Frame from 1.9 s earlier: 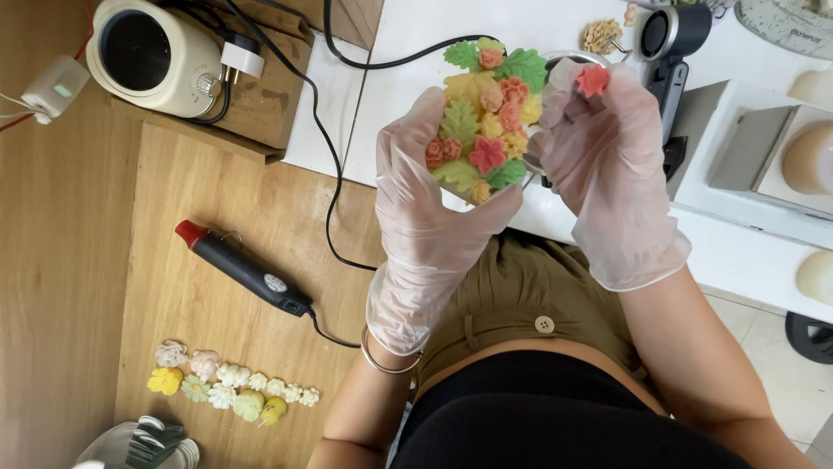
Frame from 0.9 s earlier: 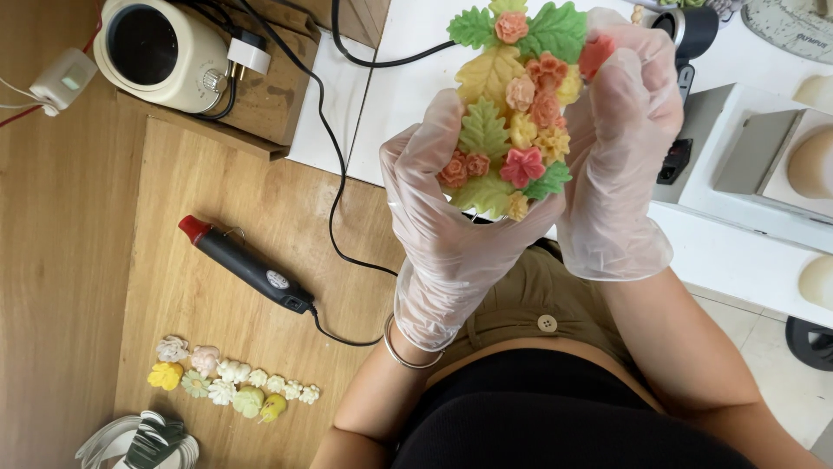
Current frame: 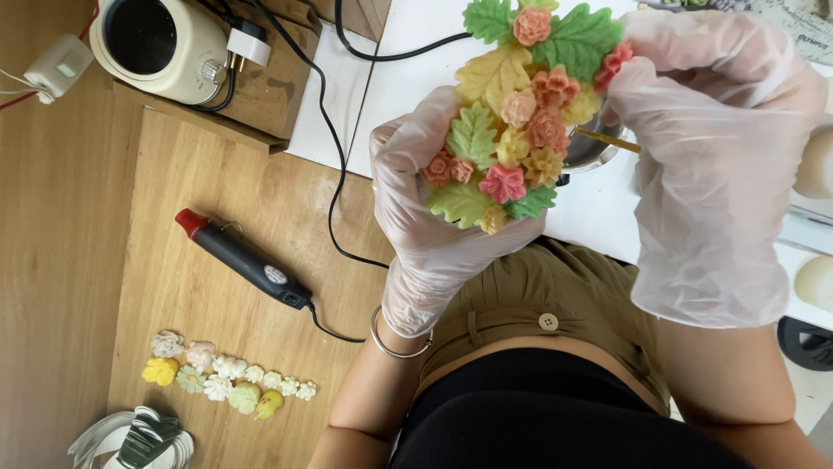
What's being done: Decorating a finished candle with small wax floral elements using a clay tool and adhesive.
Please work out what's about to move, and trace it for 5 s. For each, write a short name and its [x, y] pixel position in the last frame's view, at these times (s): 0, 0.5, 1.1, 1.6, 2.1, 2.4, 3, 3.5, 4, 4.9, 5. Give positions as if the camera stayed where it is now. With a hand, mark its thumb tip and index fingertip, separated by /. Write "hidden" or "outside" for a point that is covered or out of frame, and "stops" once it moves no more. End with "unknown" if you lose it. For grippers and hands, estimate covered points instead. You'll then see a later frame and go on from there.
candle decorated with wax flowers and leaves: [518, 115] [500, 103] [501, 101] [501, 101] [498, 98] [495, 97] [553, 102] [608, 128] [622, 133] [493, 106] [493, 106]
small coral-red wax flower: [613, 63] [583, 76] [574, 94] [573, 94] [579, 85] [570, 82] [627, 99] [691, 142] [698, 150] [562, 103] [562, 108]
long gold spoon: [604, 138] [604, 138] [604, 138] [604, 138] [604, 138] [604, 138] [604, 138] hidden hidden [581, 138] [584, 133]
left hand: [542, 186]/[448, 118] [517, 173]/[445, 94] [513, 158]/[457, 80] [519, 152]/[458, 74] [518, 151]/[457, 74] [500, 153]/[460, 75] [556, 163]/[523, 80] [599, 193]/[582, 94] [610, 199]/[598, 102] [506, 169]/[467, 86] [501, 167]/[462, 78]
right hand: [626, 60]/[647, 57] [613, 67]/[586, 43] [596, 77]/[578, 32] [595, 84]/[590, 27] [652, 74]/[630, 32] outside/[752, 100] [781, 151]/[761, 161] [686, 158]/[674, 124] [699, 161]/[698, 146] [606, 149]/[611, 144] [611, 134]/[615, 132]

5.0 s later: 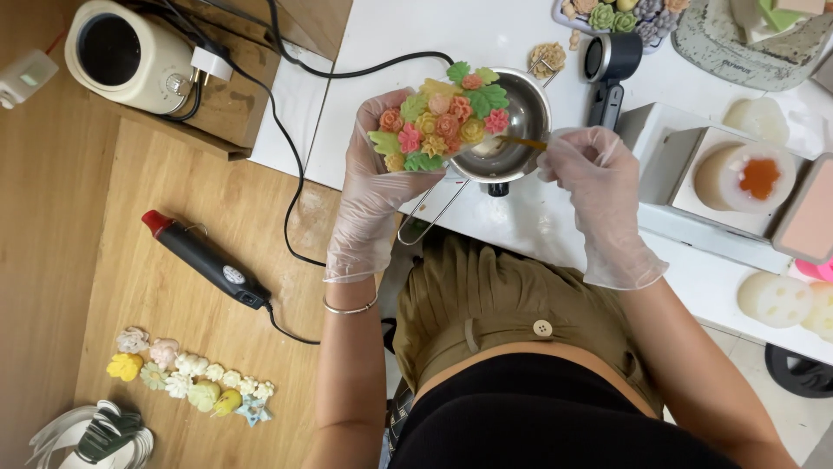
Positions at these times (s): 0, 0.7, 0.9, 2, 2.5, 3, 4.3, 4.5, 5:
candle decorated with wax flowers and leaves: [437, 120] [407, 148] [410, 147] [432, 138] [447, 139] [456, 141] [450, 136] [450, 135] [440, 129]
small coral-red wax flower: [496, 121] [457, 151] [460, 149] [488, 148] [505, 150] [514, 155] [508, 150] [509, 149] [500, 140]
long gold spoon: [518, 142] [538, 133] [541, 134] [616, 102] [631, 115] [640, 123] hidden hidden [655, 112]
left hand: [447, 173]/[410, 97] [418, 192]/[383, 131] [422, 191]/[386, 128] [440, 192]/[406, 116] [457, 194]/[422, 118] [462, 196]/[433, 119] [460, 191]/[424, 114] [459, 190]/[422, 113] [452, 186]/[415, 108]
right hand: [553, 145]/[557, 144] [587, 100]/[568, 119] [584, 103]/[565, 122] [711, 78]/[689, 109] unknown

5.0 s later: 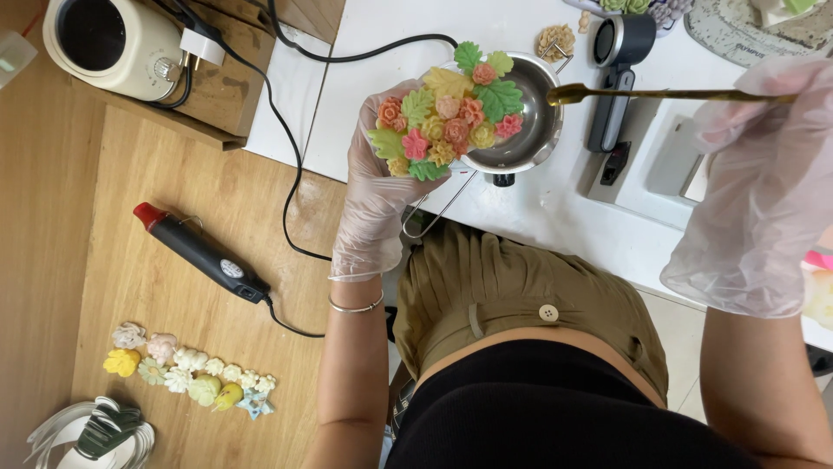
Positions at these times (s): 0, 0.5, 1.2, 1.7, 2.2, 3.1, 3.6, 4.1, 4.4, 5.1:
candle decorated with wax flowers and leaves: [445, 113] [446, 115] [480, 117] [483, 115] [484, 110] [499, 106] [509, 111] [518, 113] [527, 116] [530, 113]
small coral-red wax flower: [509, 125] [509, 130] [544, 137] [547, 134] [548, 131] [562, 128] [561, 140] [575, 143] [583, 148] [583, 147]
long gold spoon: [672, 94] [530, 136] [567, 139] [567, 139] [567, 139] [567, 139] hidden hidden hidden hidden
left hand: [458, 174]/[418, 90] [454, 178]/[417, 94] [486, 175]/[456, 88] [487, 173]/[457, 86] [490, 169]/[460, 81] [501, 171]/[473, 76] [510, 176]/[483, 83] [507, 180]/[495, 81] [514, 180]/[510, 81] [518, 177]/[514, 82]
right hand: [808, 94]/[751, 117] [564, 120]/[552, 126] [626, 124]/[564, 111] [640, 118]/[579, 107] [637, 119]/[576, 107] [588, 148]/[644, 84] [565, 142]/[616, 58] [626, 128]/[611, 131] [606, 132]/[612, 143] [602, 135]/[613, 155]

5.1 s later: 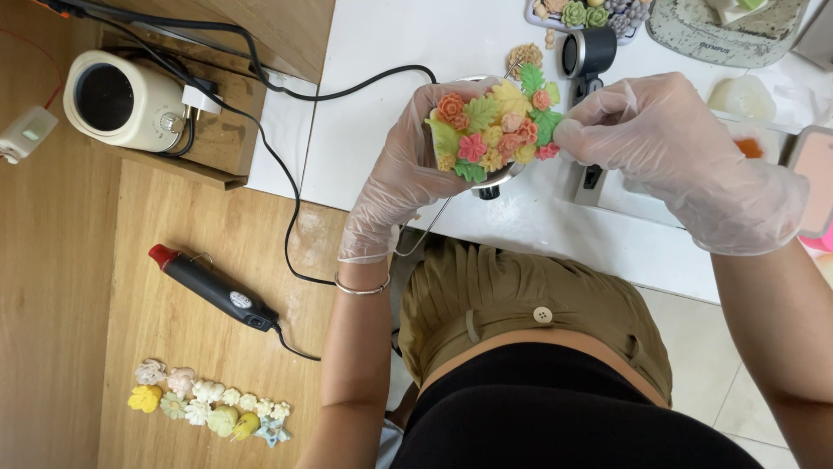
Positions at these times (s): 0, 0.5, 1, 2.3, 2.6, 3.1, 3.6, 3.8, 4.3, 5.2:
right hand: [562, 138]/[575, 155] [571, 145]/[586, 155] [574, 144]/[579, 150] [576, 142]/[580, 144] [570, 150]/[583, 142] [577, 144]/[591, 128] [570, 135]/[579, 139] [578, 132]/[583, 138] [585, 129]/[587, 139] [584, 137]/[585, 143]

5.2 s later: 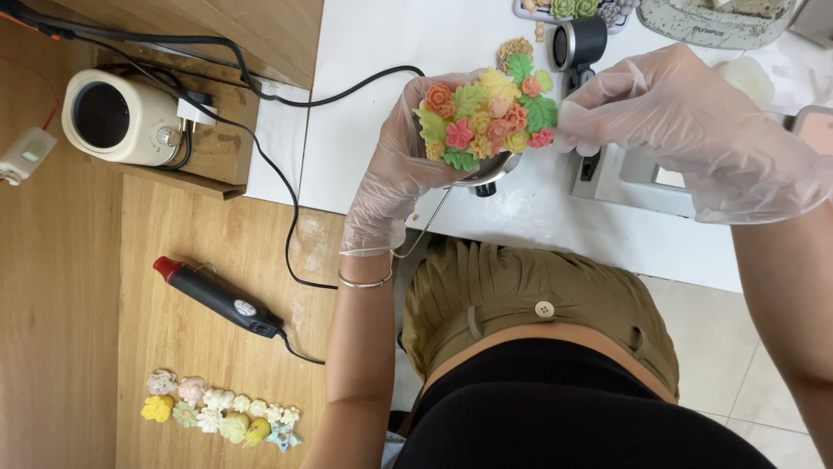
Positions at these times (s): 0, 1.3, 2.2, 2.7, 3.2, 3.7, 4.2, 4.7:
candle decorated with wax flowers and leaves: [487, 116] [476, 107] [476, 98] [476, 96] [509, 85] [557, 69] [581, 80] [573, 86]
small coral-red wax flower: [540, 137] [530, 125] [531, 110] [532, 105] [567, 106] [610, 102] [628, 109] [614, 120]
left hand: [480, 175]/[463, 87] [474, 167]/[452, 82] [465, 153]/[445, 80] [473, 148]/[448, 78] [502, 148]/[487, 54] [541, 126]/[538, 37] [564, 142]/[559, 38] [562, 146]/[562, 48]
right hand: [565, 128]/[568, 133] [562, 115]/[563, 118] [552, 102]/[557, 105] [600, 97]/[604, 133] [619, 113]/[627, 113] [653, 114]/[636, 122] [650, 106]/[636, 100] [640, 114]/[628, 91]

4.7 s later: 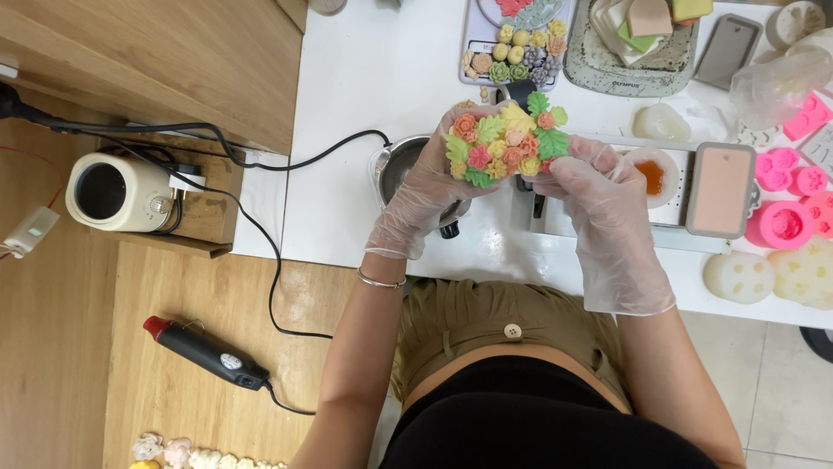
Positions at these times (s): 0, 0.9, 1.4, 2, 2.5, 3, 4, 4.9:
candle decorated with wax flowers and leaves: [505, 141] [306, 182] [308, 149] [512, 110] [601, 98] [668, 78] [743, 59] [764, 135]
small coral-red wax flower: [547, 165] [346, 179] [351, 151] [556, 135] [646, 124] [705, 112] [776, 91] [757, 175]
gray rectangular mold with pink wax: [720, 190] [720, 190] [720, 190] [720, 190] [721, 173] [734, 175] [761, 171] [726, 267]
left hand: [504, 191]/[492, 111] [325, 211]/[290, 170] [324, 181]/[295, 133] [506, 157]/[500, 84] [598, 140]/[592, 75] [647, 126]/[662, 43] [715, 32]/[726, 26] [805, 77]/[780, 114]
right hand: [564, 160]/[557, 140] [529, 177]/[536, 177] [575, 152]/[571, 153] [671, 175]/[750, 106] [666, 214]/[752, 112] [746, 179]/[832, 122] [718, 187]/[828, 152] [694, 275]/[774, 262]

